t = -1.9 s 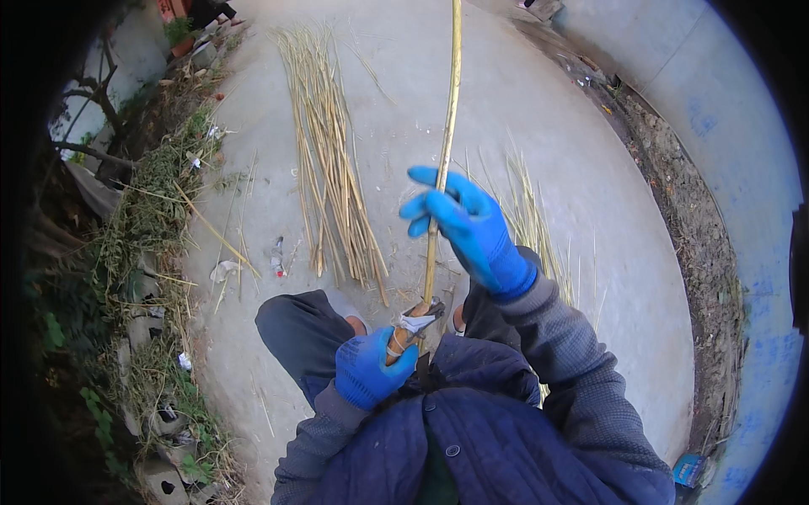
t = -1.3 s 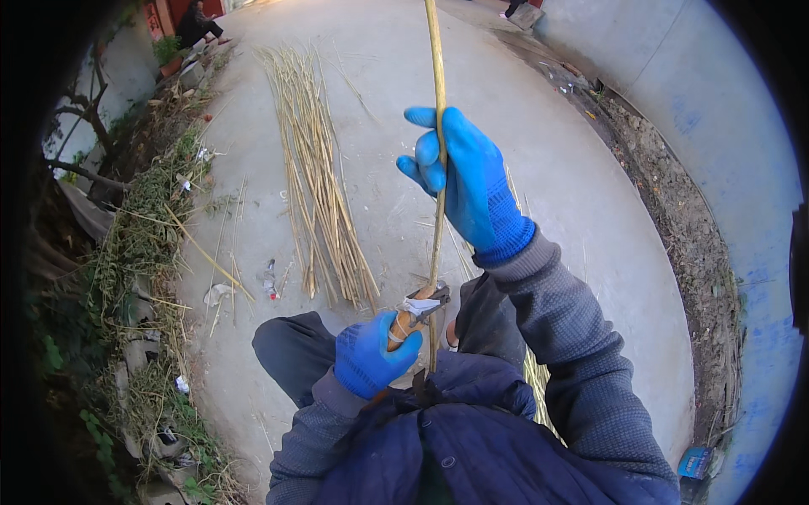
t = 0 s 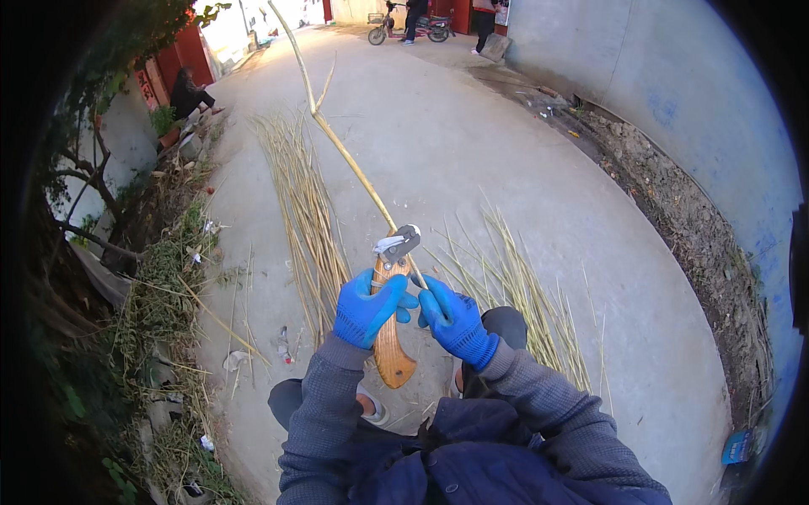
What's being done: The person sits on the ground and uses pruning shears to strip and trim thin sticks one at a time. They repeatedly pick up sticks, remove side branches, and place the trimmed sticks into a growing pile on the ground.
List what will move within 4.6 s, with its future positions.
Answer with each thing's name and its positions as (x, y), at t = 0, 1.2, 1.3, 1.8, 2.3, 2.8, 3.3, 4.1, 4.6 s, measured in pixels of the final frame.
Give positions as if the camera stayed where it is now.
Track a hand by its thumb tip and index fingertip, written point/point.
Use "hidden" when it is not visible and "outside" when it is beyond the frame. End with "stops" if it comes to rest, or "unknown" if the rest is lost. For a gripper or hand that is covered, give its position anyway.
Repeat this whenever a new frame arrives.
wooden-handled stripping shears: (386, 290) (377, 299) (372, 299) (437, 322) (389, 304) (437, 330) (341, 288) (347, 280) (373, 297)
long thin stick with side branch: (335, 141) (377, 256) (385, 253) (426, 224) (386, 249) (438, 270) (403, 327) (417, 323) (430, 316)
left hand: (399, 279)/(400, 274) (379, 277)/(384, 278) (379, 275)/(382, 280) (443, 303)/(446, 304) (391, 288)/(395, 291) (445, 314)/(448, 315) (343, 267)/(348, 268) (348, 260)/(352, 262) (374, 276)/(378, 277)
right hand: (423, 302)/(420, 280) (472, 362)/(472, 345) (508, 386)/(509, 368) (496, 337)/(485, 336) (492, 391)/(491, 385) (501, 377)/(489, 374) (533, 447)/(522, 441) (542, 450)/(532, 444) (540, 421)/(539, 409)

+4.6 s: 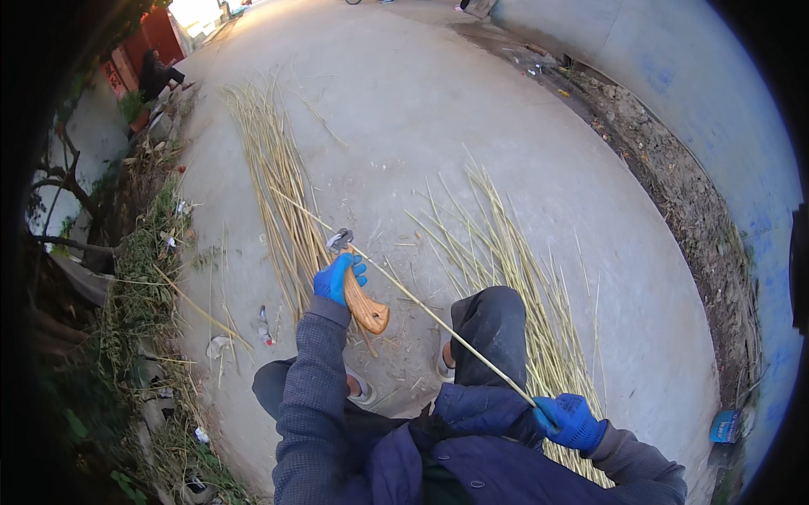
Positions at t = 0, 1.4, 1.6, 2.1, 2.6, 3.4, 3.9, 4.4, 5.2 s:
wooden-handled stripping shears: (348, 278) (201, 270) (243, 277) (310, 301) (331, 305) (258, 319) (261, 326) (267, 317) (272, 312)
long thin stick with side branch: (412, 298) (486, 290) (524, 276) (589, 373) hidden hidden hidden hidden hidden
long tan stick: hidden hidden hidden hidden hidden hidden (332, 250) (297, 221) (355, 153)
left hand: (348, 255)/(353, 254) (198, 252)/(201, 249) (238, 256)/(244, 253) (309, 279)/(316, 278) (335, 293)/(347, 291) (264, 317)/(269, 310) (266, 324)/(268, 319) (272, 315)/(278, 310) (274, 303)/(280, 302)
right hand: (535, 414)/(535, 402) (598, 432)/(597, 427) (607, 398)/(606, 398) (584, 433)/(588, 431) (494, 285)/(493, 265) (369, 285)/(371, 285) (341, 303)/(352, 294) (321, 268)/(316, 279) (385, 207)/(395, 218)

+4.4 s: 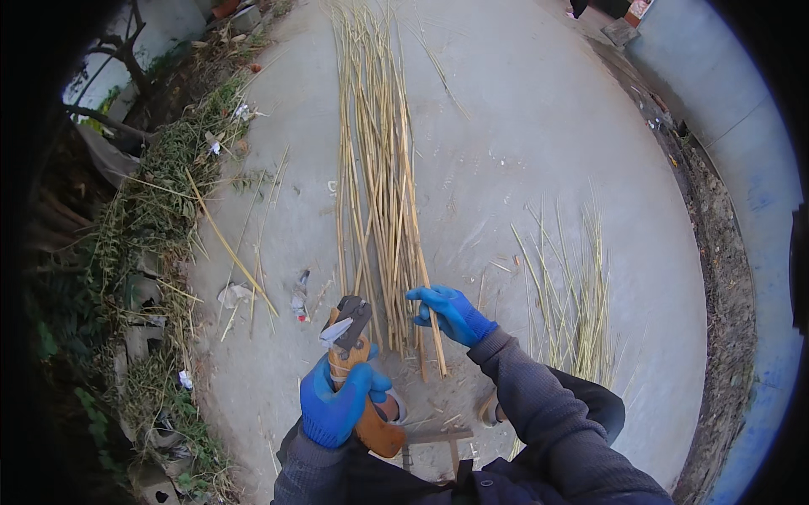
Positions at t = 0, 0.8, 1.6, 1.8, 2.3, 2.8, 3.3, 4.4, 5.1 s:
wooden-handled stripping shears: (348, 361) (356, 355) (360, 350) (359, 344) outside outside outside outside (557, 419)
long tan stick: (413, 208) (518, 154) (570, 224) (598, 247) (666, 297) (668, 336) (643, 355) (662, 410) (634, 247)
left hand: (360, 365)/(364, 351) (367, 348)/(371, 340) (366, 342)/(373, 329) (366, 331)/(369, 322) outside outside outside outside (585, 421)/(577, 396)
right hand: (428, 289)/(410, 295) (527, 240)/(530, 257) (616, 361)/(623, 367) (614, 394)/(605, 400) (658, 335)/(621, 319) (646, 378)/(611, 360) (597, 419)/(570, 414) (719, 370)/(689, 346) (582, 437)/(568, 402)

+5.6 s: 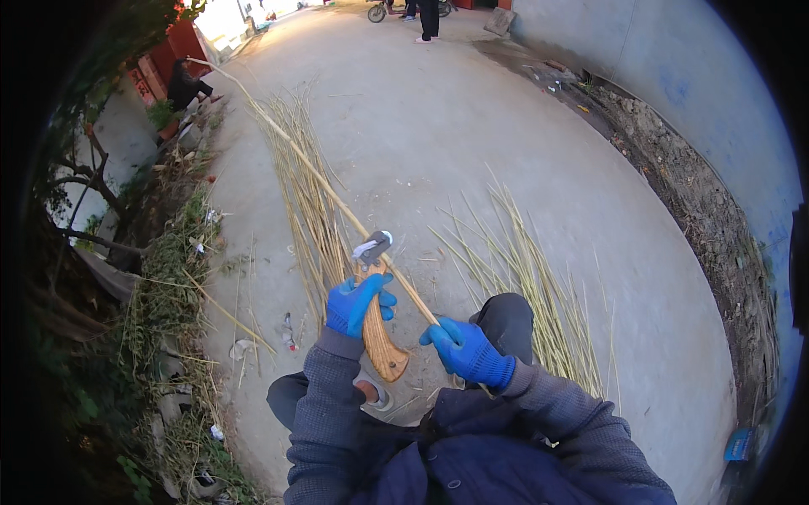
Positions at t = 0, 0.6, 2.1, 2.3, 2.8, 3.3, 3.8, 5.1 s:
wooden-handled stripping shears: (372, 297) (393, 300) (305, 315) (365, 329) (240, 326) (361, 336) (366, 341) (378, 366)
long tan stick: (350, 215) (378, 243) (380, 327) (399, 319) (454, 345) (573, 354) (586, 407) hidden
left hand: (371, 278)/(376, 278) (397, 281)/(402, 283) (298, 295)/(308, 294) (366, 311)/(372, 310) (232, 306)/(238, 301) (369, 324)/(374, 323) (377, 331)/(382, 332) (393, 378)/(393, 371)
right hand: (436, 343)/(432, 347) (469, 349)/(462, 352) (501, 397)/(490, 398) (431, 353)/(431, 355) (531, 400)/(526, 391) (572, 360)/(572, 353) (571, 396)/(574, 390) (408, 349)/(396, 336)

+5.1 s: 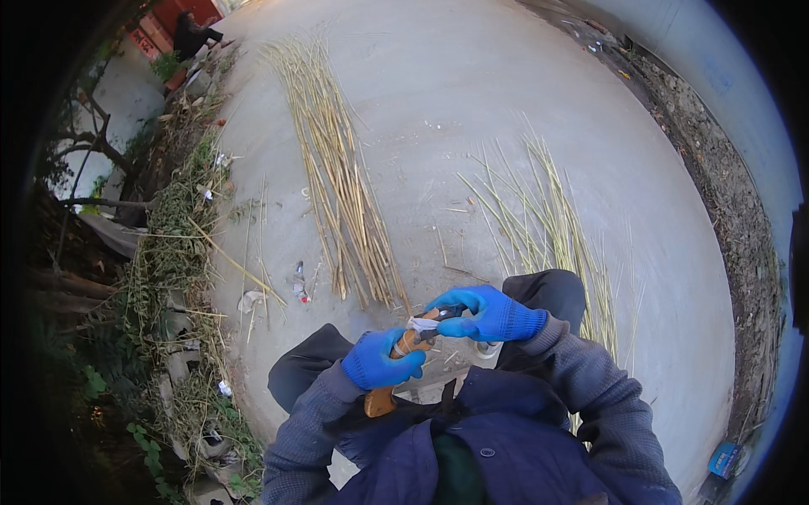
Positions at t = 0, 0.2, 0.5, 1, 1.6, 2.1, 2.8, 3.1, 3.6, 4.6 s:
wooden-handled stripping shears: (404, 345) (373, 320) (295, 291) (292, 292) (299, 290) (306, 281) (317, 278) (398, 364) (415, 387) (416, 390)
slender pale stick: hidden hidden hidden (379, 215) (389, 191) (413, 182) (426, 155) (473, 147) (486, 172) (475, 201)
left hand: (420, 358)/(419, 347) (381, 325)/(386, 322) (300, 288)/(309, 281) (298, 280)/(310, 284) (302, 284)/(308, 283) (306, 273)/(316, 271) (323, 269)/(328, 264) (410, 373)/(412, 365) (433, 397)/(428, 389) (430, 401)/(420, 394)
right hand: (443, 330)/(428, 311) (437, 282)/(428, 281) (424, 285)/(427, 284) (364, 256)/(380, 232) (405, 243)/(401, 245) (413, 242)/(413, 246) (420, 203)/(416, 213) (464, 162)/(452, 171) (479, 193)/(466, 199) (466, 238)/(463, 244)

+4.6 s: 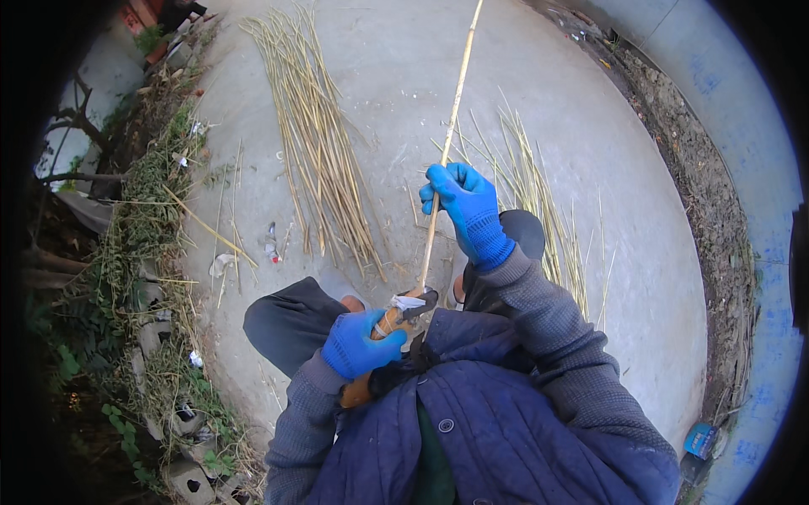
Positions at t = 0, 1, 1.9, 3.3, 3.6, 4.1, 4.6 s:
wooden-handled stripping shears: (388, 327) (377, 291) (341, 231) (197, 252) (293, 241) (312, 241) (318, 254)
slender pale stick: (447, 141) (385, 166) (384, 222) (450, 263) (556, 250) (580, 346) (599, 413)
left hand: (403, 337)/(392, 333) (393, 286)/(393, 278) (337, 204)/(345, 204) (188, 232)/(192, 226) (289, 215)/(295, 211) (323, 214)/(324, 216) (338, 228)/(336, 230)
right hand: (438, 169)/(436, 177) (412, 238)/(402, 224) (464, 293)/(456, 287) (547, 323)/(543, 313) (574, 267)/(573, 257) (577, 333)/(577, 335) (609, 456)/(611, 455)

